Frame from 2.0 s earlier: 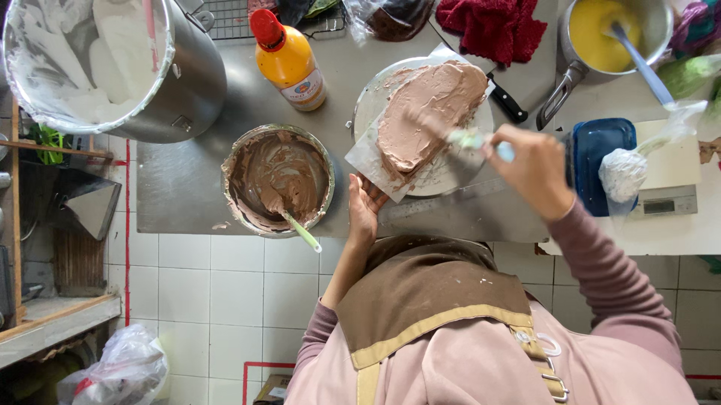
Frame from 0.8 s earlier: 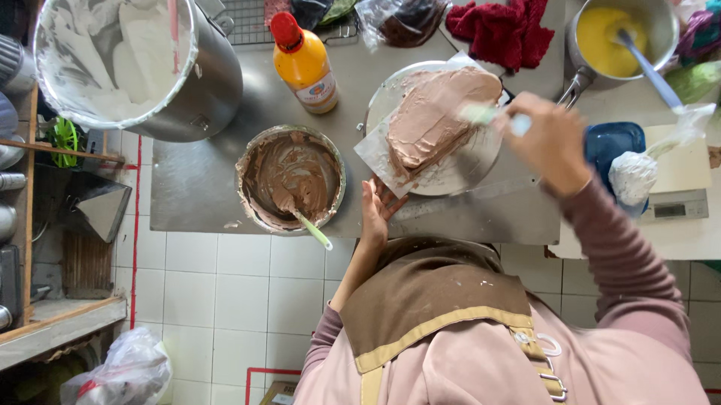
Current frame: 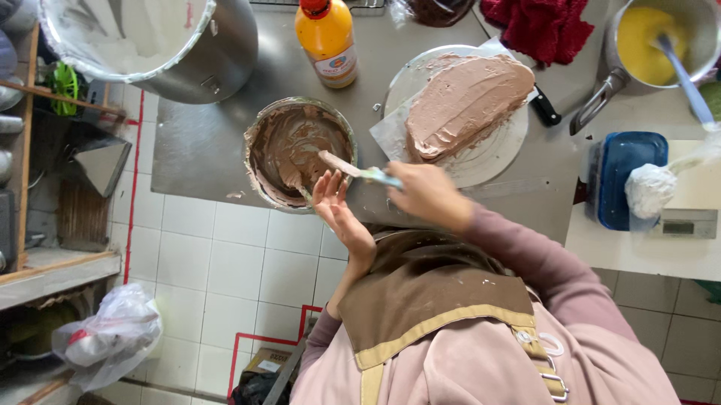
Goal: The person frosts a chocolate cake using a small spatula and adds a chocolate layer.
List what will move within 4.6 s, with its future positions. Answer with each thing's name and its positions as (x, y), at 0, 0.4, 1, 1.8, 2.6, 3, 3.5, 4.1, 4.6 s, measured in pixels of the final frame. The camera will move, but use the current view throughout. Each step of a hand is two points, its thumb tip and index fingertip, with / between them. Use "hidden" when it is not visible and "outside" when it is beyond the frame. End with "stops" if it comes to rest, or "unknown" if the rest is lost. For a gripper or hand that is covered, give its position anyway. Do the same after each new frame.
small offset spatula with light blue handle: (363, 172) (336, 167) (334, 142) stops
dark half-round chocolate cake layer: (439, 10) (439, 10) (439, 10) outside (467, 79) (457, 97) (458, 98) (449, 84) (451, 95)
left hand: (339, 198)/(327, 172) (318, 189)/(304, 171) (360, 44)/(363, 31) outside (427, 93)/(426, 90) (406, 109)/(407, 113) (395, 110)/(397, 107) (396, 101)/(386, 106) (407, 116)/(390, 120)
right hand: (394, 191)/(395, 177) (362, 195)/(357, 171) outside outside (507, 53)/(499, 48) (493, 62)/(489, 56) (488, 59)/(482, 51) (471, 45)/(479, 25) (469, 59)/(510, 6)

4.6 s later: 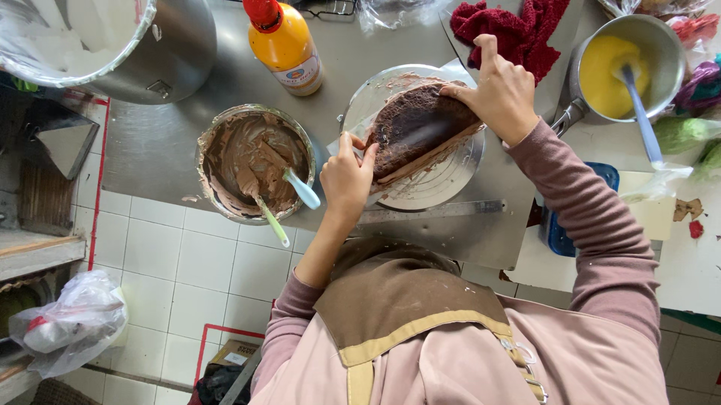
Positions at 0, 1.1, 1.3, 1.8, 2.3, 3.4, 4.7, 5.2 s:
small offset spatula with light blue handle: (288, 174) (288, 174) (288, 174) (288, 174) (285, 186) (208, 213) (230, 218) (232, 221)
green-handled spatula: (266, 210) (266, 210) (266, 210) (266, 210) (266, 210) (289, 197) (303, 223) (315, 220)
metal bowl of chocolate frosting: (256, 162) (256, 162) (256, 162) (256, 162) (256, 162) (275, 164) (261, 189) (254, 190)
left hand: (375, 146)/(359, 148) (421, 151)/(411, 106) (421, 148)/(412, 102) (231, 192)/(202, 181) (278, 221)/(271, 223) (243, 204)/(238, 211) (259, 221)/(263, 218) (254, 218)/(261, 223)
right hand: (441, 92)/(481, 44) (429, 129)/(414, 96) (431, 123)/(418, 87) (388, 176)/(376, 155) (324, 209)/(309, 188) (313, 210)/(309, 201) (327, 226)/(324, 232) (349, 224)/(340, 219)

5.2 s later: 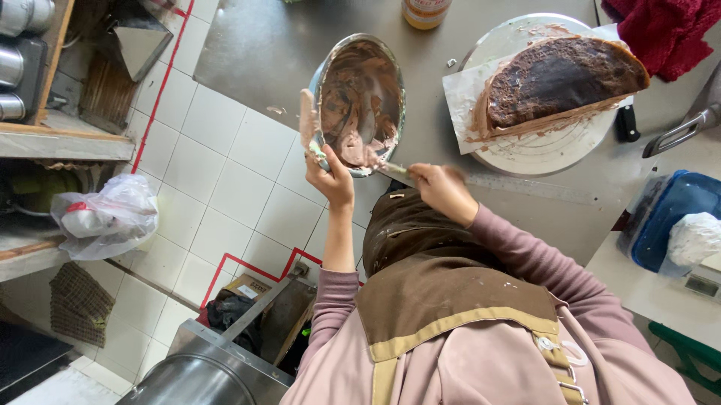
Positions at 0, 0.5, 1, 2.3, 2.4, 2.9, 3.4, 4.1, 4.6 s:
small offset spatula with light blue handle: (311, 139) (285, 138) (290, 122) (571, 100) (642, 76) (578, 121) (616, 108) (595, 119) (607, 106)
green-handled spatula: (383, 163) (454, 115) (619, 115) (412, 131) stops
dark half-round chocolate cake layer: (563, 80) (563, 80) (563, 80) (563, 80) (563, 80) (563, 80) (563, 80) (563, 80) (538, 94)
metal bowl of chocolate frosting: (357, 105) (367, 102) (380, 102) stops
half-round frosted cake on parchment: (559, 87) (559, 87) (559, 87) (559, 87) (559, 87) (559, 87) (559, 87) (559, 87) (536, 99)
round silver cake turntable: (539, 94) (539, 94) (539, 94) (539, 94) (539, 94) (539, 94) (539, 94) (539, 94) (522, 105)
left hand: (327, 145)/(330, 152) (315, 145)/(325, 150) (315, 135)/(322, 137) (481, 182)/(485, 186) (482, 195)/(480, 201) (452, 161)/(456, 148) (447, 164)/(411, 134) (441, 157)/(414, 128) (446, 169)/(425, 148)
right hand: (417, 175)/(408, 168) (481, 159)/(475, 154) (632, 157)/(628, 164) (576, 145)/(585, 120) (641, 115)/(648, 109) (584, 155)/(593, 144) (622, 131)/(635, 128) (599, 145)/(613, 141) (610, 133)/(625, 131)

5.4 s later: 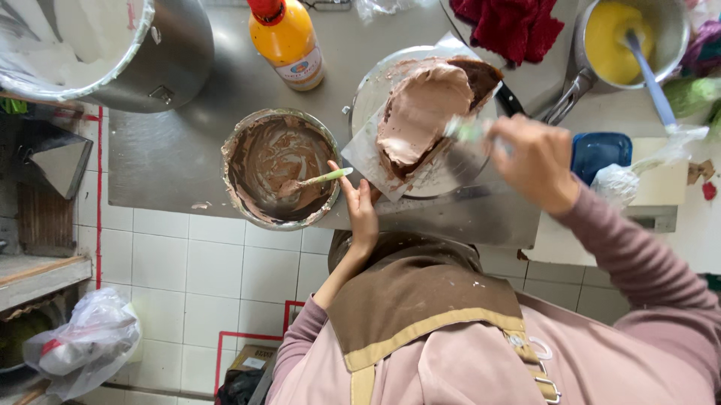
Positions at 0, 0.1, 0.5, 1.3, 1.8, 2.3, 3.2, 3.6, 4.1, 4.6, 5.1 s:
small offset spatula with light blue handle: (460, 129) (442, 164) (452, 163) (462, 123) (477, 96) (478, 97) (492, 104) (498, 97) (497, 95) (497, 79) (460, 116)
left hand: (362, 177)/(330, 160) (363, 177)/(330, 160) (361, 177)/(326, 162) (360, 180)/(329, 163) (363, 181)/(340, 162) (362, 182)/(348, 163) (365, 183)/(384, 176) (366, 184)/(394, 186) (369, 185)/(400, 193) (369, 185)/(399, 192) (364, 184)/(394, 182)
right hand: (484, 137)/(488, 137) (469, 176)/(478, 170) (475, 168)/(483, 161) (478, 135)/(492, 134) (495, 107)/(510, 105) (495, 112)/(510, 108) (504, 125)/(518, 126) (511, 110)/(526, 112) (510, 110)/(526, 109) (519, 91)/(530, 90) (488, 128)/(494, 118)

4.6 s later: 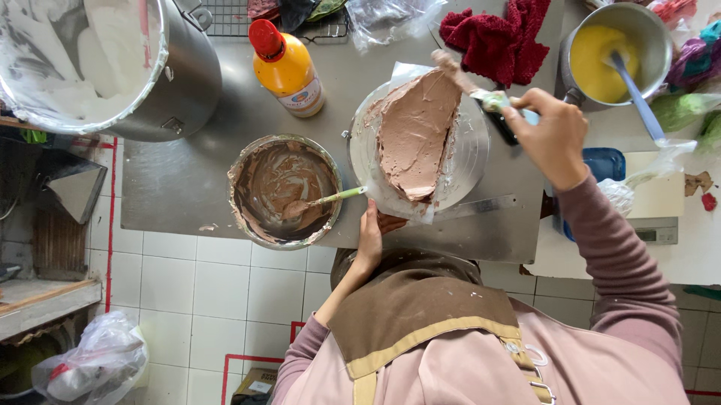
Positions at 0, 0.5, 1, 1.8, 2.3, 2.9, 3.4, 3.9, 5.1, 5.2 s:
small offset spatula with light blue handle: (484, 98) (451, 132) (448, 165) (477, 146) (452, 182) (457, 163) (449, 144) (469, 104) (467, 84) (478, 59)
left hand: (368, 200)/(397, 206) (363, 199)/(392, 197) (357, 200)/(376, 188) (354, 201)/(373, 186) (354, 199)/(374, 184) (359, 200)/(377, 188) (357, 199)/(377, 187) (359, 198)/(379, 186) (383, 198)/(410, 207) (381, 199)/(399, 196)
right hand: (505, 108)/(515, 107) (478, 142)/(483, 133) (463, 173)/(472, 169) (498, 162)/(510, 159) (480, 182)/(492, 182) (478, 169)/(492, 165) (468, 155)/(479, 150) (485, 122)/(497, 119) (493, 100)/(494, 85) (506, 74)/(508, 55)

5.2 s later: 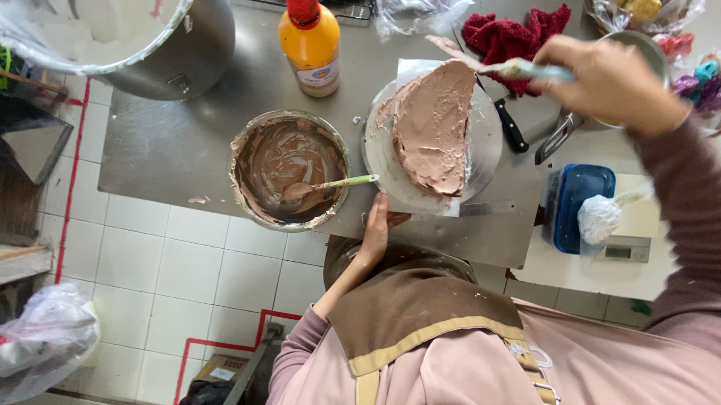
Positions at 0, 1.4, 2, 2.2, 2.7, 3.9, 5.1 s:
small offset spatula with light blue handle: (505, 69) (457, 40) (426, 65) (421, 76) (404, 118) (465, 134) (474, 123)
half-round frosted cake on parchment: (434, 127) (429, 121) (432, 125) (434, 128) (435, 143) (437, 140) (432, 127)
round silver cake turntable: (433, 138) (420, 130) (421, 133) (422, 134) (424, 141) (423, 145) (421, 135)
left hand: (382, 198)/(398, 197) (374, 192)/(389, 174) (363, 190)/(379, 172) (357, 188)/(380, 175) (346, 187)/(367, 168) (326, 185)/(345, 158) (348, 194)/(368, 176)
right hand: (531, 87)/(535, 69) (461, 31)/(464, 18) (436, 52)/(439, 42) (435, 66)/(437, 56) (428, 91)/(429, 91) (500, 145)/(482, 127) (491, 141)/(501, 144)

